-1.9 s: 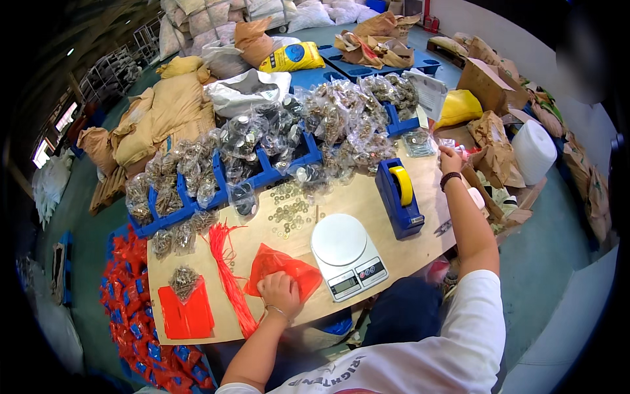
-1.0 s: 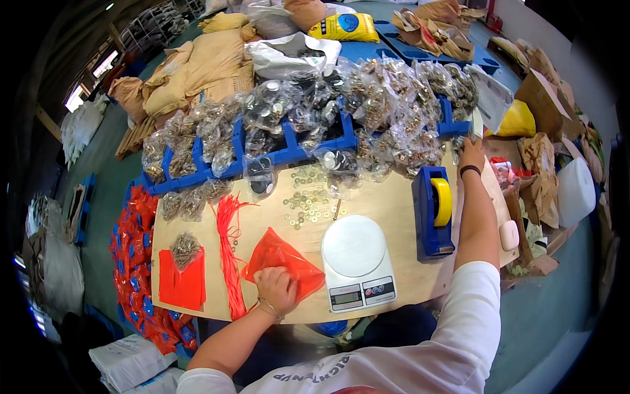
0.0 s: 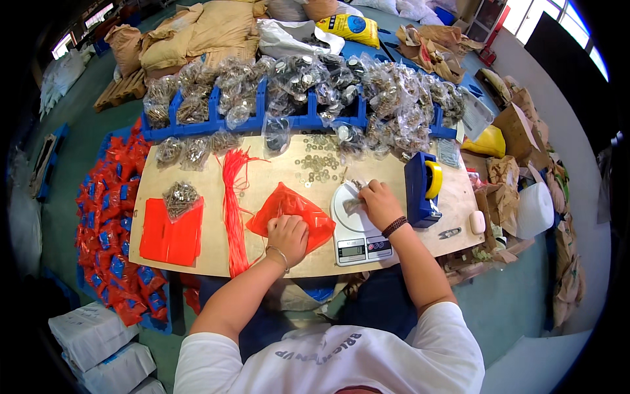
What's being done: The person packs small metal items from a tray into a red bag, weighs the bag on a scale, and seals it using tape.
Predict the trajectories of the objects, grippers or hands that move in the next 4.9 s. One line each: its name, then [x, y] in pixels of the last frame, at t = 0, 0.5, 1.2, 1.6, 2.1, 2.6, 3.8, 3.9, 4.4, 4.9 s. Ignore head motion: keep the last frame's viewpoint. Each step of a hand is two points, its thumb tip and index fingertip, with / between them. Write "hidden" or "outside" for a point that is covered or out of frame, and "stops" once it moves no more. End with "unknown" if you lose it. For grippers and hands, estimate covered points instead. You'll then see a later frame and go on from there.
red plastic bag of hardware: [290, 215] [291, 215] [282, 213] stops
small clear packet of metal parts: [358, 188] [400, 171] [373, 177] [332, 262] hidden hidden hidden hidden hidden hidden
left hand: [306, 233]/[305, 229] [307, 233]/[306, 230] [295, 227]/[292, 224] [296, 229]/[294, 227] [310, 242]/[307, 241] [310, 247]/[299, 241] [304, 243]/[302, 241] [303, 241]/[300, 240] [306, 233]/[305, 230] [309, 234]/[309, 231]
right hand: [363, 203]/[364, 199] [399, 175]/[396, 167] [379, 189]/[372, 178] [331, 253]/[328, 261] [310, 249]/[315, 251] [363, 214]/[351, 206] [302, 249]/[303, 248] [299, 248]/[299, 247] [332, 211]/[327, 211] [345, 160]/[346, 143]

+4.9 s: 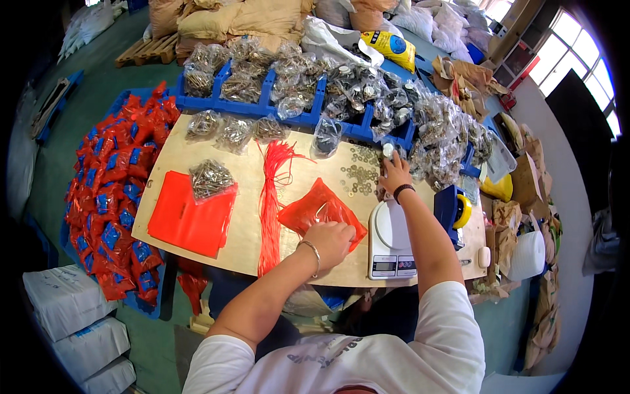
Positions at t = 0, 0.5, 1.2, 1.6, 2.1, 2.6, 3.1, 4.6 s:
red plastic bag of hardware: [322, 213] [321, 216] [323, 218] [324, 219] [329, 220] [325, 216] [328, 220] [345, 223]
clear packet of black discs and screws: [392, 158] [413, 193] [396, 223] [396, 223] [385, 237] [349, 240] hidden hidden
left hand: [347, 243]/[346, 240] [340, 252]/[341, 249] [334, 253]/[334, 250] [333, 251]/[333, 250] [339, 253]/[337, 250] [342, 246]/[339, 243] [350, 253]/[348, 251] [312, 202]/[317, 202]
right hand: [380, 177]/[384, 161] [430, 199]/[428, 187] [422, 211]/[423, 204] [413, 214]/[416, 205] [389, 232]/[391, 233] [350, 234]/[352, 231] [337, 235]/[334, 221] [378, 235]/[380, 233]

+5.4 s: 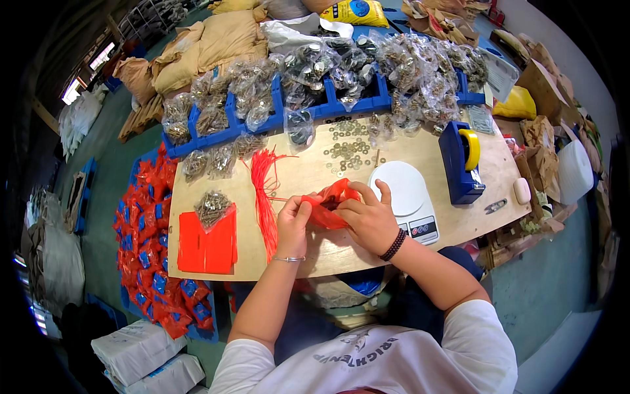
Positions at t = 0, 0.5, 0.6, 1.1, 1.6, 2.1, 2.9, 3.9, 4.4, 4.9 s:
left hand: [308, 201]/[313, 200] [300, 200]/[302, 201] [299, 201]/[300, 202] [300, 194]/[298, 195] [296, 190]/[294, 192] [290, 194]/[291, 200] [299, 184]/[297, 191] [297, 203]/[296, 209] [322, 222]/[313, 222] [328, 220]/[319, 226]
right hand: [348, 220]/[341, 215] [362, 220]/[368, 209] [364, 213]/[371, 203] [346, 198]/[351, 181] [358, 183]/[362, 187] [361, 189]/[365, 187] [363, 179]/[362, 181] [355, 194]/[359, 196] [361, 206]/[365, 208] [360, 214]/[368, 210]

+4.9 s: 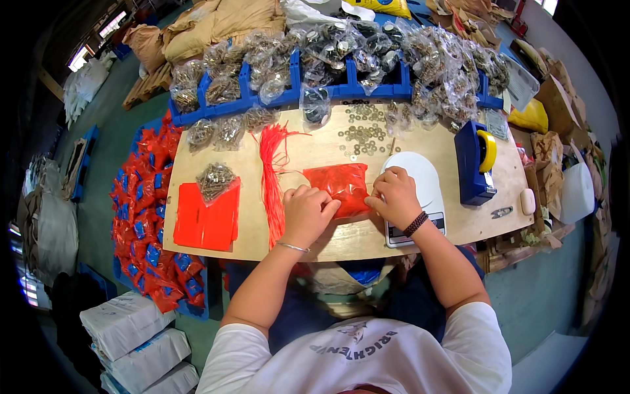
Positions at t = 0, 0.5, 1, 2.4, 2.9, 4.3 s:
strip of clear tape: hidden hidden hidden [380, 215] [360, 191] hidden
left hand: [337, 204]/[326, 208] [336, 201]/[325, 207] [337, 200]/[326, 205] [344, 202]/[334, 207] [344, 204]/[332, 210] [322, 192]/[322, 181]
right hand: [370, 201]/[378, 198] [433, 187]/[437, 179] [490, 181]/[489, 183] [373, 210]/[375, 208] [367, 197]/[373, 185] [478, 170]/[479, 163]

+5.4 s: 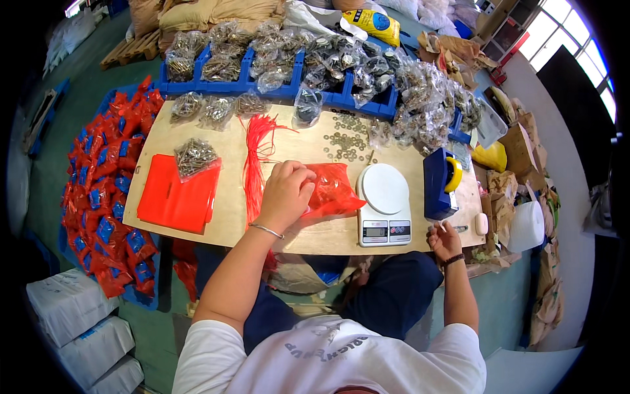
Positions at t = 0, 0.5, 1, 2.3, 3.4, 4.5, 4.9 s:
strip of clear tape: [440, 227] [419, 214] [337, 204] hidden hidden hidden hidden
left hand: [309, 184]/[311, 179] [302, 193]/[312, 189] [296, 221]/[303, 210] [299, 214]/[289, 212] [304, 218]/[294, 210] [309, 204]/[298, 206] [310, 194]/[296, 202]
right hand: [445, 222]/[442, 223] [414, 214]/[414, 219] [338, 202]/[337, 201] [338, 202]/[336, 190] [330, 214]/[326, 203] [323, 229]/[325, 225] [343, 213]/[344, 209]

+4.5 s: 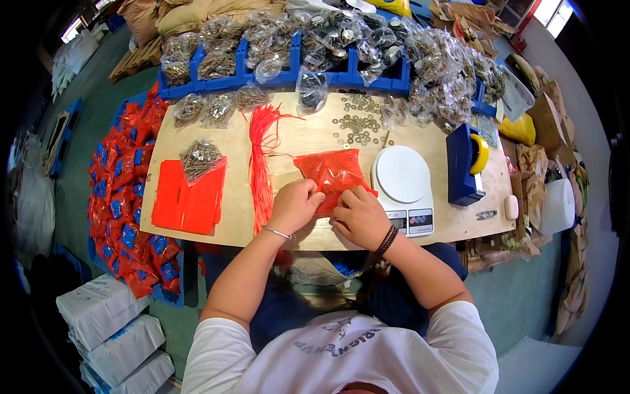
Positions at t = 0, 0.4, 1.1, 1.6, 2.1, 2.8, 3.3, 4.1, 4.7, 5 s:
strip of clear tape: hidden hidden hidden [482, 190] [454, 202] [338, 213] [324, 216] stops
left hand: [322, 196]/[310, 197] [321, 185]/[308, 193] [306, 167]/[307, 179] [305, 169]/[305, 178] [313, 174]/[311, 182] [323, 187]/[316, 178] [314, 188]/[311, 182] [322, 185]/[311, 178] [312, 201]/[306, 188] [308, 207]/[302, 202]
right hand: [336, 222]/[339, 218] [357, 204]/[357, 201] [483, 187]/[482, 185] [488, 191]/[486, 192] [456, 204]/[456, 208] [348, 210]/[339, 204] [341, 220]/[331, 208] [337, 226]/[328, 210] [334, 229]/[327, 214] [334, 230]/[326, 220]

